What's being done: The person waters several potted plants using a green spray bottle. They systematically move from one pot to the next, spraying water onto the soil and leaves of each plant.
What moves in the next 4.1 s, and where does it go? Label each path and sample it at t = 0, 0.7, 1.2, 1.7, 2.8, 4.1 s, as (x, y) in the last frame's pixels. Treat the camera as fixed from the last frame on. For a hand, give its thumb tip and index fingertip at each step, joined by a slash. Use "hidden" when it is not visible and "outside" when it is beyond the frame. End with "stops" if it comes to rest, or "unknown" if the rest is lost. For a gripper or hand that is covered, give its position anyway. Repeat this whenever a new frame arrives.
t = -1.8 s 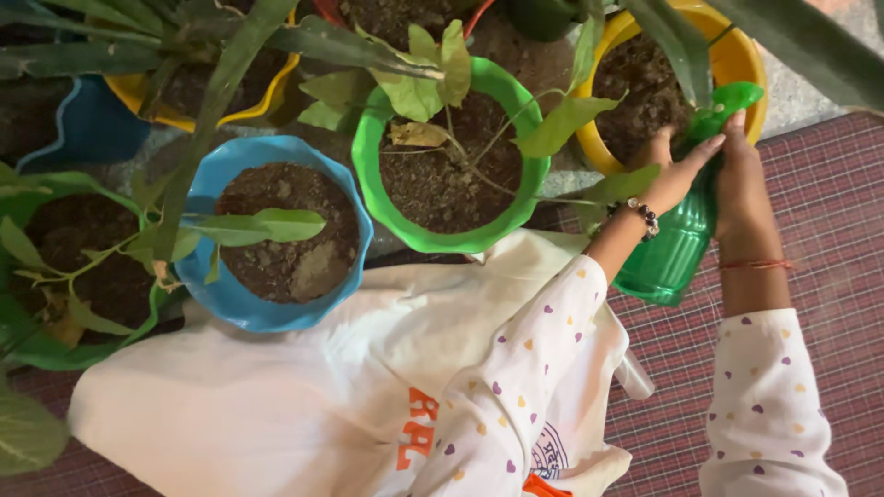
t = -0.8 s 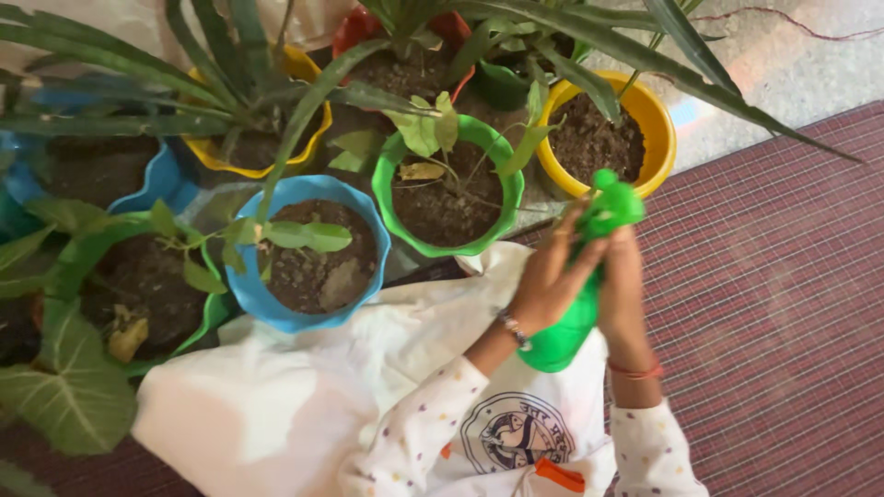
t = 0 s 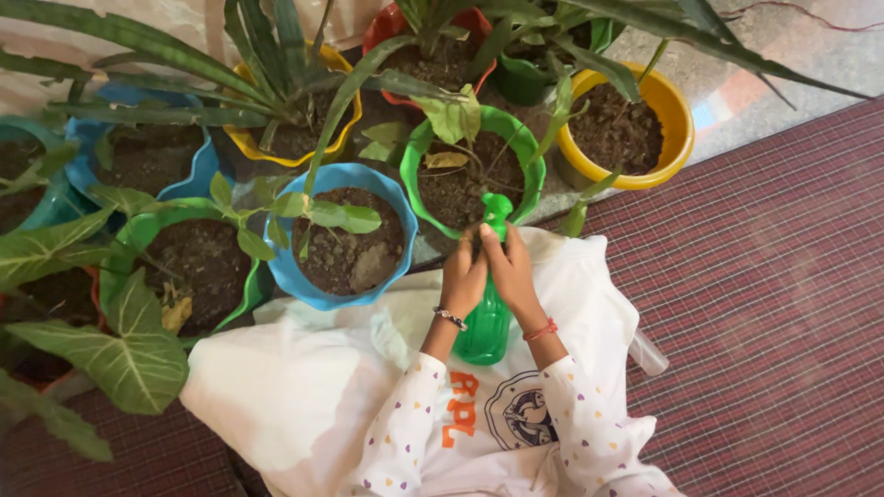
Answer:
green spray bottle: (488, 293) (479, 295) (470, 273) (492, 246) (500, 257) (480, 288)
left hand: (488, 238)/(480, 224) (481, 250)/(468, 229) (461, 230)/(453, 207) (478, 201)/(480, 194) (485, 211)/(489, 206) (487, 242)/(483, 232)
right hand: (486, 229)/(486, 226) (478, 239)/(477, 224) (454, 219)/(460, 213) (464, 190)/(483, 168) (506, 204)/(508, 184) (484, 238)/(490, 222)

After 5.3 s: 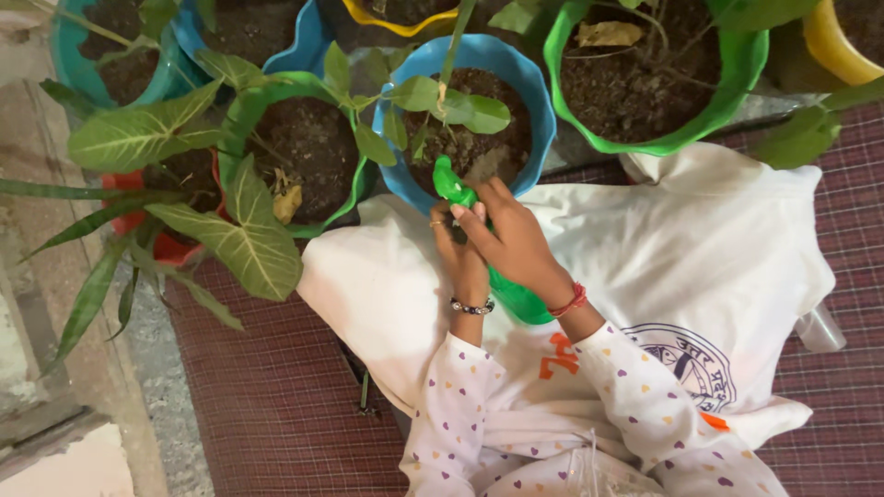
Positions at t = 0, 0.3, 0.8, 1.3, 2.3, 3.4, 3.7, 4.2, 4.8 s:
green spray bottle: (493, 255) (493, 250) (497, 256) (519, 264) (527, 187) (495, 197) (465, 220) (435, 210) (435, 213)
left hand: (477, 207)/(461, 200) (475, 214)/(461, 200) (478, 215)/(468, 208) (505, 216)/(494, 205) (496, 126)/(499, 119) (449, 146)/(450, 135) (413, 179)/(419, 166) (385, 162)/(404, 154) (387, 163)/(407, 157)
right hand: (457, 214)/(462, 183) (453, 223)/(459, 184) (460, 223)/(460, 191) (489, 216)/(493, 184) (509, 208)/(530, 114) (482, 191)/(481, 123) (454, 220)/(450, 147) (424, 204)/(427, 139) (420, 205)/(433, 138)

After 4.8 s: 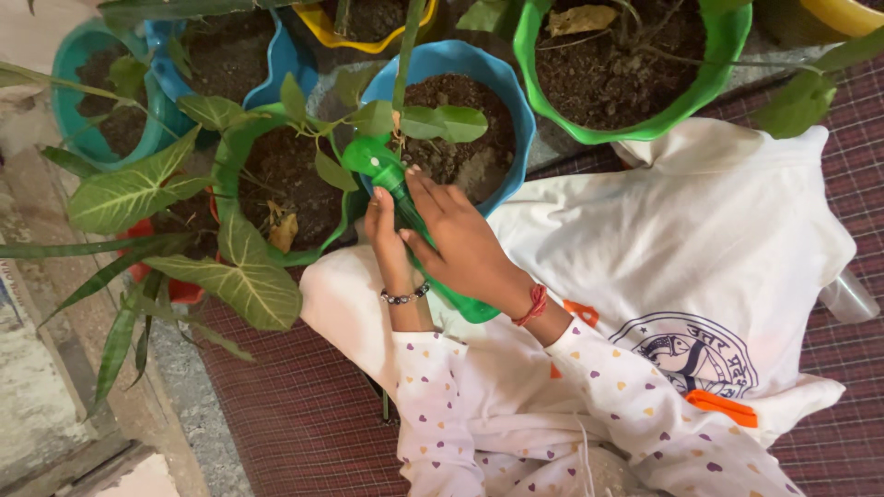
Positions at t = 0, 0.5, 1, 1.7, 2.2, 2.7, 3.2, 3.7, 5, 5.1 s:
green spray bottle: (428, 237) (448, 267) (480, 283) (503, 252) (517, 219) (539, 189) (539, 177) (552, 246) (589, 163) (591, 164)
left hand: (378, 191)/(398, 181) (398, 222)/(422, 218) (427, 237)/(449, 226) (458, 203)/(463, 187) (476, 173)/(474, 151) (510, 137)/(490, 113) (500, 118)/(483, 106) (517, 194)/(502, 181) (586, 105)/(579, 88) (585, 110)/(581, 91)
right hand: (407, 237)/(411, 169) (431, 261)/(428, 202) (460, 277)/(455, 220) (481, 229)/(486, 172) (493, 193)/(493, 139) (505, 147)/(497, 107) (510, 132)/(497, 101) (527, 211)/(515, 178) (585, 114)/(595, 79) (586, 118)/(594, 77)

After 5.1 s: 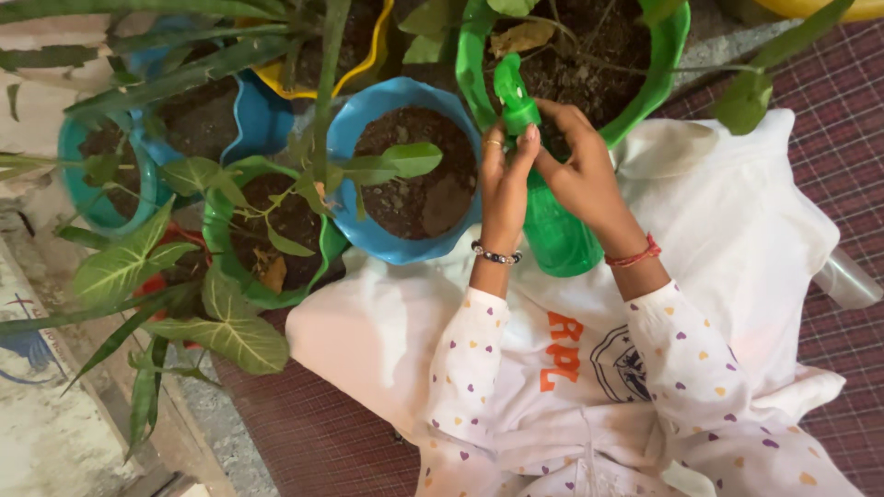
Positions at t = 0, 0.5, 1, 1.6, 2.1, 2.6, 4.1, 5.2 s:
green spray bottle: (544, 186) (547, 199) (554, 229) (569, 230) (587, 217) (596, 169) (548, 180) (424, 296)
left hand: (530, 133)/(527, 113) (532, 150)/(522, 131) (543, 181)/(534, 165) (571, 181)/(560, 159) (603, 169)/(594, 146) (616, 107)/(607, 81) (535, 123)/(532, 112) (392, 263)/(382, 234)
right hand: (530, 142)/(532, 100) (528, 160)/(529, 125) (539, 191)/(541, 154) (559, 189)/(565, 155) (589, 174)/(600, 139) (602, 116)/(617, 75) (537, 134)/(541, 96) (363, 281)/(371, 237)

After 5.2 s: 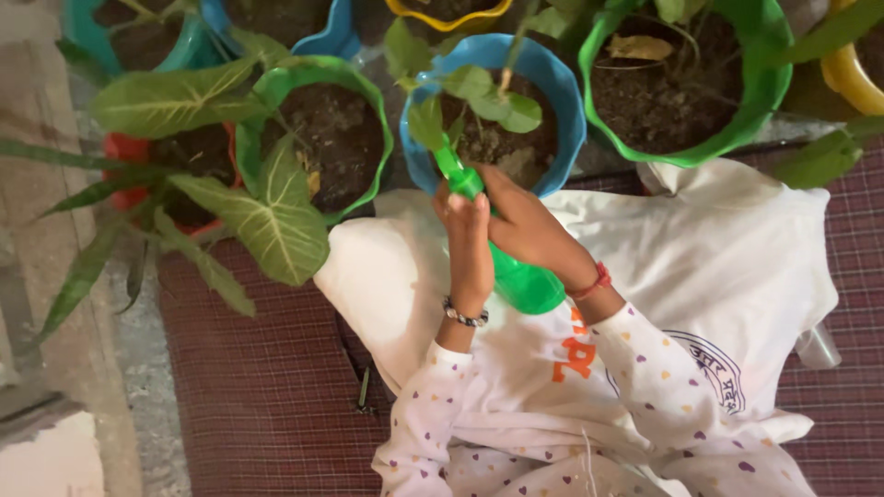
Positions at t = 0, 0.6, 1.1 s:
green spray bottle: (500, 242) (441, 189) (399, 167)
left hand: (480, 199)/(458, 173) (406, 167)/(382, 134) (339, 150)/(344, 129)
right hand: (460, 203)/(465, 166) (377, 150)/(395, 127) (320, 140)/(355, 128)

